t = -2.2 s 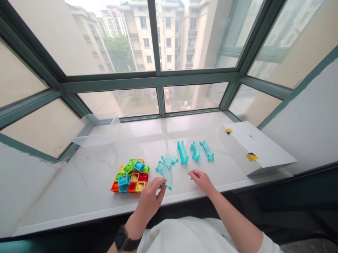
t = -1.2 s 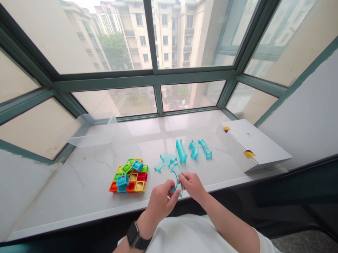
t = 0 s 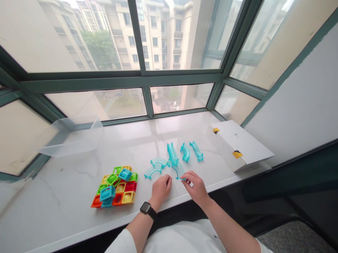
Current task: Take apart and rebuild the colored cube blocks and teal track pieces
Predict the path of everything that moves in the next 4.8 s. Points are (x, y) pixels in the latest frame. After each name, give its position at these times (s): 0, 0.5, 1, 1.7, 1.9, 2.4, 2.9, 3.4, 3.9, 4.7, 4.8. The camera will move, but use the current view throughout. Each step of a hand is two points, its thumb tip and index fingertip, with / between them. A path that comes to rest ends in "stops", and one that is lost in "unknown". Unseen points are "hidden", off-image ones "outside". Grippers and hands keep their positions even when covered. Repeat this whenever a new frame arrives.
curved teal track piece: (178, 168) (192, 157) (191, 148) (188, 148) stops
right hand: (183, 180)/(180, 180) (194, 170)/(192, 169) (192, 156)/(190, 155) (189, 156)/(187, 155) (189, 156)/(188, 155) (189, 156)/(187, 155) (189, 156)/(187, 155) (189, 156)/(187, 155) (187, 157)/(185, 157) (189, 157)/(191, 153) (189, 158)/(191, 153)

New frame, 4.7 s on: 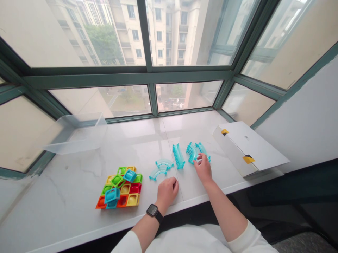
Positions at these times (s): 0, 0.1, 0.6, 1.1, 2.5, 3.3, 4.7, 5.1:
curved teal track piece: (164, 163) (164, 163) (164, 163) (164, 163) (169, 186) (169, 178) (182, 179) (190, 174)
left hand: (176, 182)/(176, 187) (176, 182)/(176, 187) (176, 182)/(176, 187) (176, 181)/(175, 188) (159, 195)/(163, 188) (170, 196)/(172, 192) (180, 192)/(182, 194) (188, 186)/(192, 186)
right hand: (195, 160)/(198, 155) (196, 160)/(198, 155) (196, 161)/(198, 155) (185, 185)/(182, 184) (176, 193)/(175, 195) (175, 194)/(174, 194) (190, 194)/(188, 184) (194, 192)/(192, 189)

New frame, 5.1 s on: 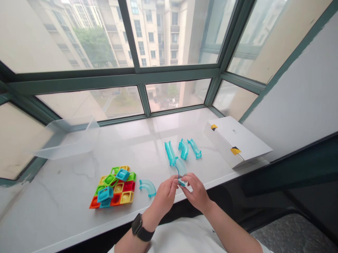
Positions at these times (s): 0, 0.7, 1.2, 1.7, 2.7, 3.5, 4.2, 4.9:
curved teal track piece: (181, 169) (196, 149) (190, 144) (187, 144) (186, 144) stops
left hand: (177, 179)/(182, 179) (177, 179)/(180, 178) (177, 180)/(180, 178) (177, 180)/(180, 178) (177, 180)/(181, 178) (177, 180)/(180, 178) (177, 180)/(180, 178) (169, 181)/(169, 186)
right hand: (183, 185)/(181, 182) (200, 162)/(198, 155) (192, 152)/(189, 148) (189, 152)/(186, 149) (187, 152)/(184, 149) (187, 153)/(184, 150) (190, 155)/(190, 148) (185, 176)/(182, 175)

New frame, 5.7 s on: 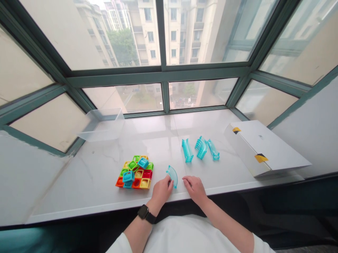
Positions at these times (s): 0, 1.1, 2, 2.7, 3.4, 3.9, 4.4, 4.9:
curved teal track piece: (173, 174) (182, 178) (182, 176) (178, 171) (212, 145) (210, 140) (207, 140) (204, 142)
left hand: (172, 181)/(171, 185) (174, 182)/(177, 180) (179, 182)/(178, 186) (178, 181)/(180, 184) (178, 181)/(180, 179) stops
right hand: (184, 180)/(182, 181) (186, 177)/(184, 175) (186, 176)/(187, 177) (184, 184)/(180, 179) (216, 156)/(214, 150) (211, 150)/(209, 146) (208, 149)/(205, 146) (206, 150)/(203, 147)

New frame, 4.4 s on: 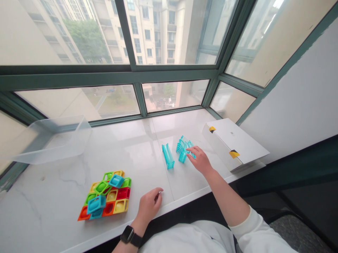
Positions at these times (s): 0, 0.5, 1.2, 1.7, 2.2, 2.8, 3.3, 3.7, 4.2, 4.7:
left hand: (160, 194)/(163, 192) (159, 194)/(163, 192) (159, 194)/(163, 192) (159, 194)/(163, 192) (159, 194)/(163, 193) (159, 193)/(163, 192) (159, 194)/(163, 192) (159, 194)/(164, 193) (138, 197)/(143, 192) (108, 203)/(92, 189)
right hand: (188, 154)/(186, 150) (187, 154)/(184, 151) (186, 155)/(184, 152) (187, 155)/(184, 151) (187, 155)/(185, 150) (177, 178)/(175, 175) (171, 177)/(170, 170) (173, 182)/(170, 176) (172, 186)/(168, 182) (172, 186)/(168, 182)

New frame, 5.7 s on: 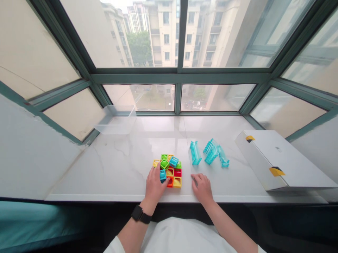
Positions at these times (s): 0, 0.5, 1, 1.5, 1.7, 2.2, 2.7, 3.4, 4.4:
blue cube block: (163, 175) (167, 176) (166, 177) (166, 183) (166, 184) (159, 175) (177, 174) (190, 176) (215, 172)
green cube block: (164, 164) (168, 166) (168, 167) (168, 173) stops
left hand: (167, 177)/(159, 163) (171, 180)/(164, 166) (165, 182)/(164, 174) (164, 186)/(165, 177) (164, 188)/(165, 180) (157, 175)/(159, 170) (174, 174)/(175, 168) (186, 177)/(184, 184) (173, 178)/(163, 161)
right hand: (194, 180)/(191, 176) (194, 181)/(191, 176) (191, 182)/(188, 174) (178, 181)/(173, 171) (174, 183)/(167, 174) (179, 180)/(175, 169) (183, 181)/(179, 177) (186, 182)/(192, 167) (213, 174)/(218, 165)

